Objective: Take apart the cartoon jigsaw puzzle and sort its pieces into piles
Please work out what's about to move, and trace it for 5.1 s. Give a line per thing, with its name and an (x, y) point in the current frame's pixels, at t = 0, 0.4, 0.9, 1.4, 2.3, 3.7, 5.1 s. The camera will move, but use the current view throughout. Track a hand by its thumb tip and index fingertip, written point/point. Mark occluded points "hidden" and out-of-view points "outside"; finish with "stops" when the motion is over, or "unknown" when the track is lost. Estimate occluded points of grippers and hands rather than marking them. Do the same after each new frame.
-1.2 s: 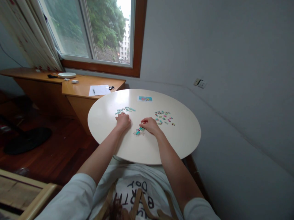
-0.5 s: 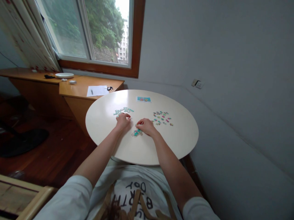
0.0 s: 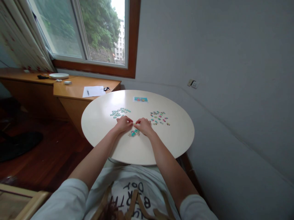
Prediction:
small multicolored puzzle piece: (134, 124) (134, 124) (134, 122) (134, 118) (145, 114) (149, 118) hidden
right hand: (134, 125)/(136, 124) (134, 125)/(135, 124) (134, 123)/(135, 123) (136, 119)/(135, 120) (146, 114)/(145, 113) (151, 120)/(148, 118) (137, 120)/(135, 120)

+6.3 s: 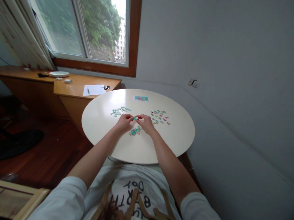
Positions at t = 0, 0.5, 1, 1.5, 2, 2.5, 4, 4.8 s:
small teal puzzle piece: (135, 118) (136, 118) (136, 118) (137, 118) (125, 116) (120, 116) hidden hidden
left hand: (134, 117)/(133, 120) (134, 118)/(135, 120) (134, 119)/(135, 119) (135, 120)/(135, 119) (123, 118)/(123, 118) (120, 118)/(119, 118) (134, 116)/(134, 118) (135, 118)/(135, 117)

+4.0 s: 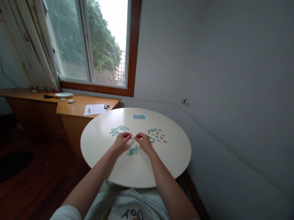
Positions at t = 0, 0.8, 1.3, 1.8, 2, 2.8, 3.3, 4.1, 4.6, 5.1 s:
small green patterned puzzle piece: (134, 137) (134, 136) (133, 136) (133, 136) (133, 136) (133, 136) (140, 131) (146, 138) stops
right hand: (135, 137)/(136, 139) (136, 138)/(135, 137) (135, 137)/(134, 137) (135, 137)/(134, 138) (134, 137)/(134, 137) (133, 136)/(134, 138) (140, 129)/(140, 130) (149, 139)/(147, 139) stops

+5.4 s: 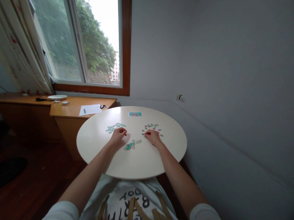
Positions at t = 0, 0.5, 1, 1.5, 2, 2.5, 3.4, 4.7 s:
left hand: (127, 131)/(126, 133) (127, 132)/(126, 134) (128, 132)/(127, 134) (128, 132)/(127, 135) (128, 133)/(127, 135) (127, 133)/(127, 135) (127, 133)/(127, 135) (133, 139)/(133, 140)
right hand: (145, 135)/(144, 136) (135, 138)/(135, 139) (133, 141)/(134, 140) (132, 142)/(134, 141) (132, 140)/(134, 140) (132, 142)/(134, 141) (133, 142)/(134, 141) (134, 138)/(133, 137)

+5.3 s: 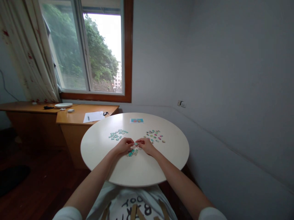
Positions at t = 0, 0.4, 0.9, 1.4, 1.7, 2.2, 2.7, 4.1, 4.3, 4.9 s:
small patterned puzzle piece: (136, 144) (135, 143) (135, 143) (135, 143) (135, 143) (149, 138) (143, 138) hidden hidden hidden
small teal puzzle piece: hidden hidden hidden hidden hidden hidden hidden (139, 149) (139, 149) (135, 143)
right hand: (137, 144)/(135, 143) (136, 144)/(135, 143) (137, 143)/(135, 142) (136, 144)/(135, 144) (136, 143)/(136, 142) (149, 138)/(149, 137) (143, 139)/(143, 138) (139, 149)/(140, 148) (138, 148)/(139, 148) (136, 143)/(136, 145)

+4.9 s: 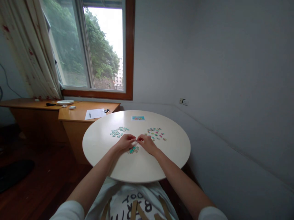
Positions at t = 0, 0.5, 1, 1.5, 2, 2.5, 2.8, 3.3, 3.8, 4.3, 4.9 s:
small teal puzzle piece: (136, 141) (137, 140) (136, 139) (129, 136) (125, 137) (125, 137) (125, 137) hidden hidden hidden hidden
left hand: (136, 140)/(136, 140) (136, 141)/(136, 140) (135, 140)/(135, 139) (130, 136)/(129, 137) (126, 137)/(126, 138) (125, 137)/(126, 139) (125, 137)/(127, 138) (124, 136)/(126, 135) (124, 138)/(126, 137) (123, 136)/(125, 134) (126, 136)/(128, 133)
right hand: (137, 141)/(137, 142) (138, 140)/(137, 142) (138, 140)/(137, 139) (138, 142)/(137, 141) (137, 145)/(136, 145) (134, 149)/(133, 147) (134, 149)/(133, 148) (134, 149)/(132, 147) (134, 149)/(133, 147) stops

